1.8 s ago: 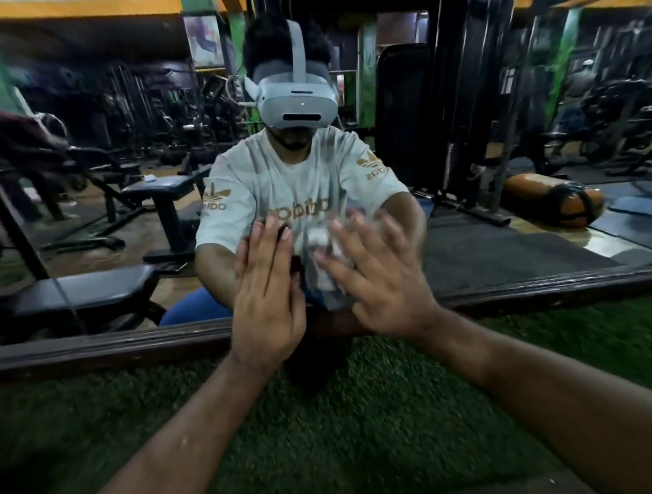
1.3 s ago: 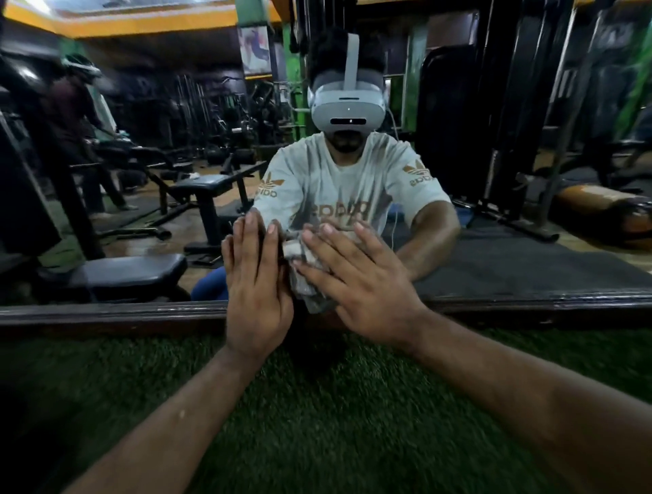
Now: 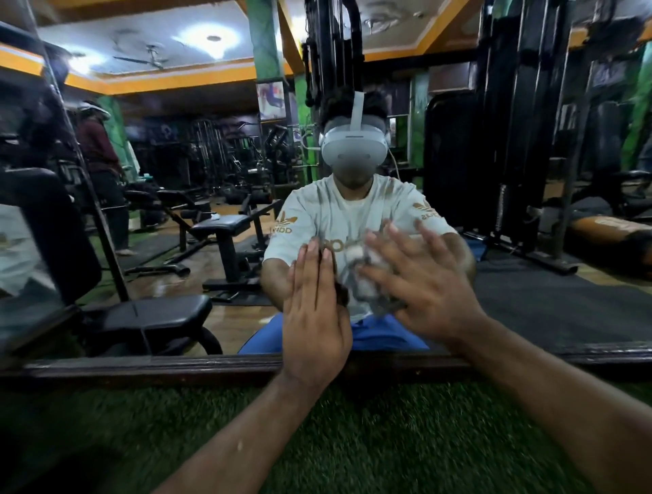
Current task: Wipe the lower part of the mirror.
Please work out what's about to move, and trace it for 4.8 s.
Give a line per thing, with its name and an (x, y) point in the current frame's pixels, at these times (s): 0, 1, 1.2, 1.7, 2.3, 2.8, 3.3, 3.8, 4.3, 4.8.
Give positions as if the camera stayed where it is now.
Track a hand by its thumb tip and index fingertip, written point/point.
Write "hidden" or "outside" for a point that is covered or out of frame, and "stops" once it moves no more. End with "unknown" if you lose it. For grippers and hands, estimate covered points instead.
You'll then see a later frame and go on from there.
crumpled gray cleaning cloth: (369, 275) (434, 328) (457, 331) (495, 262) (478, 257) (522, 248) (581, 265) (574, 256) (628, 252) outside
left hand: (333, 296)/(321, 250) (405, 304)/(407, 261) (428, 307)/(440, 263) (429, 301)/(444, 253) (443, 296)/(443, 244) (464, 297)/(476, 243) (473, 296)/(491, 251) (526, 275)/(540, 228) (552, 261)/(566, 212) (582, 255)/(602, 205)
right hand: (388, 279)/(364, 249) (453, 340)/(423, 309) (484, 341)/(446, 315) (518, 291)/(502, 237) (507, 285)/(472, 239) (527, 269)/(539, 222) (559, 291)/(599, 258) (555, 292)/(586, 245) (613, 280)/outside (634, 271)/outside

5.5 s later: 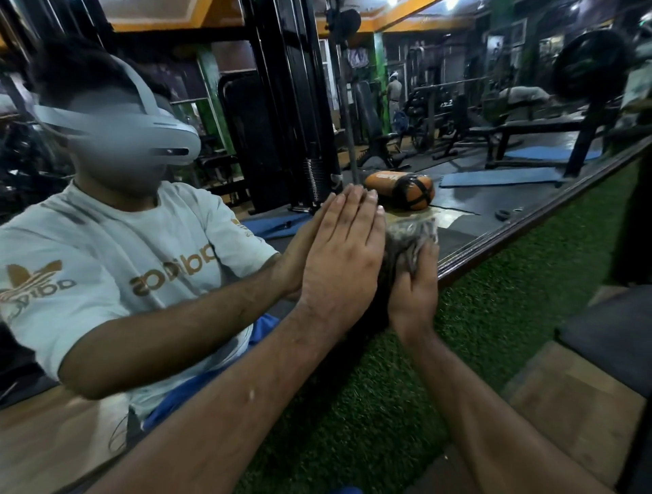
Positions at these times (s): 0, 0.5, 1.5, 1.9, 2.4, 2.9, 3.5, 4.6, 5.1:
crumpled gray cleaning cloth: (411, 240) (431, 207) (471, 205) (484, 196) (485, 154) (483, 180) (507, 166) (530, 169) (538, 147)
left hand: (370, 243)/(374, 197) (385, 230)/(390, 188) (435, 211)/(442, 160) (449, 192)/(455, 147) (457, 181)/(464, 138) (468, 189)/(474, 150) (482, 182)/(493, 139) (507, 169)/(517, 127) (528, 148)/(531, 120)
right hand: (402, 260)/(420, 235) (418, 218)/(431, 197) (469, 213)/(485, 189) (479, 202)/(494, 181) (476, 173)/(486, 139) (474, 215)/(487, 173) (502, 186)/(513, 162) (524, 185)/(534, 170) (532, 155)/(540, 149)

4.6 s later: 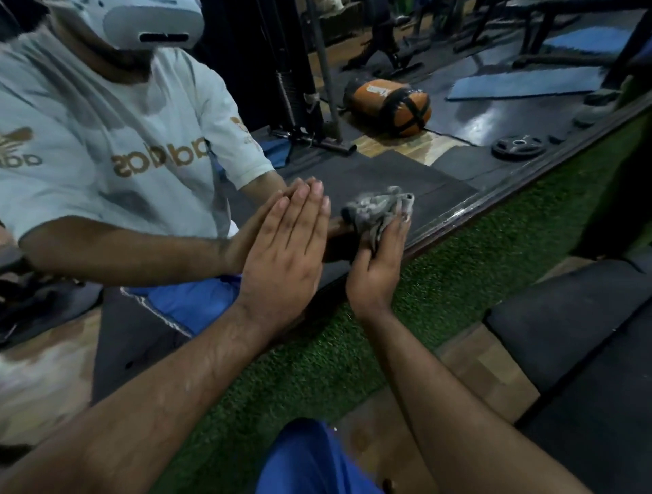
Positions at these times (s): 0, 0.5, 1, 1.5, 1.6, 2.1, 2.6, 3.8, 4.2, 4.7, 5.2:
crumpled gray cleaning cloth: (384, 211) (395, 182) (413, 203) (439, 175) (448, 182) (446, 169) (448, 158) (471, 118) (471, 89) (510, 94) (505, 138)
left hand: (315, 240)/(319, 188) (337, 217)/(349, 170) (362, 218)/(374, 175) (392, 213)/(405, 181) (402, 212)/(413, 184) (416, 207)/(426, 173) (419, 196)/(418, 157) (439, 171)/(418, 147) (451, 173)/(433, 139) (463, 162)/(448, 132) (482, 155)/(490, 113)
right hand: (366, 240)/(397, 207) (375, 202)/(407, 179) (398, 223)/(423, 202) (431, 190)/(451, 175) (441, 194)/(459, 185) (441, 190)/(462, 155) (441, 186)/(460, 141) (472, 135)/(485, 93) (469, 106)/(481, 64) (504, 116)/(520, 72) (503, 160)/(513, 122)

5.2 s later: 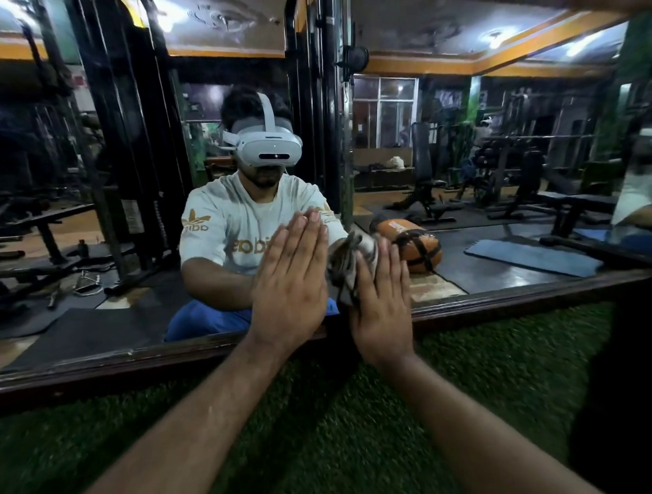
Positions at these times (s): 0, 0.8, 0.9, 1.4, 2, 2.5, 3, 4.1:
crumpled gray cleaning cloth: (357, 261) (407, 253) (401, 266) (432, 224) (448, 222) (492, 247) (535, 227) (555, 218)
left hand: (316, 267)/(315, 222) (366, 268)/(367, 212) (369, 265)/(367, 208) (389, 245)/(402, 199) (423, 225)/(430, 184) (461, 229)/(474, 191) (485, 227)/(499, 193) (516, 222)/(532, 184)
right hand: (354, 285)/(366, 246) (399, 281)/(418, 239) (403, 298)/(412, 252) (423, 259)/(439, 206) (444, 254)/(459, 208) (489, 270)/(509, 231) (527, 240)/(557, 210) (548, 238)/(576, 201)

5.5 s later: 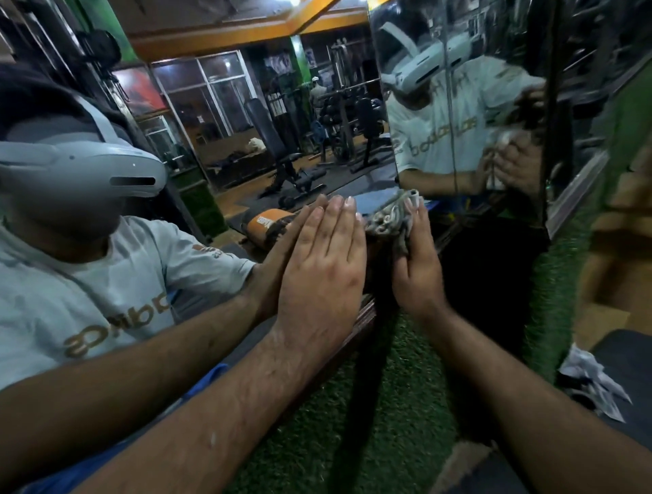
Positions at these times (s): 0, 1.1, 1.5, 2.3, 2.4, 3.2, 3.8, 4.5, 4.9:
crumpled gray cleaning cloth: (395, 219) (420, 155) (423, 156) (435, 230) (438, 237) (436, 240) (400, 252) (365, 286) (336, 303)
left hand: (351, 251)/(352, 204) (392, 188)/(391, 148) (405, 201)/(403, 162) (417, 273)/(412, 248) (415, 276)/(412, 246) (395, 311)/(396, 275) (370, 327)/(368, 284) (311, 390)/(318, 336) (287, 423)/(298, 369)
right hand: (401, 246)/(411, 197) (423, 169)/(425, 132) (430, 178)/(434, 140) (450, 255)/(437, 215) (452, 267)/(442, 228) (438, 259)/(437, 231) (405, 273)/(414, 232) (369, 309)/(384, 266) (337, 329)/(349, 284)

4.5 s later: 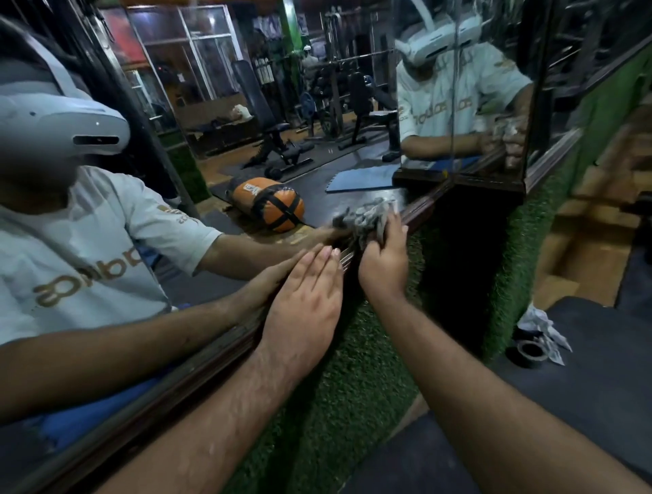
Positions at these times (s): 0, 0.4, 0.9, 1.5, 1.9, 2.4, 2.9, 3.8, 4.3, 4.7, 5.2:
crumpled gray cleaning cloth: (371, 221) (348, 230) (334, 260) (297, 284) (287, 298) (281, 299) (251, 313) (166, 387) (76, 460) outside outside
left hand: (328, 293)/(333, 255) (308, 317)/(314, 281) (267, 357)/(280, 311) (263, 369)/(272, 314) (214, 399)/(222, 337) (187, 407)/(201, 352) (188, 409)/(202, 350) (104, 477)/(127, 409) outside outside outside
right hand: (373, 241)/(388, 205) (348, 251)/(359, 215) (321, 269)/(352, 238) (298, 305)/(306, 265) (290, 319)/(298, 281) (284, 332)/(296, 282) (253, 347)/(263, 291) (180, 425)/(178, 364) outside/(87, 424) outside/(30, 466) outside

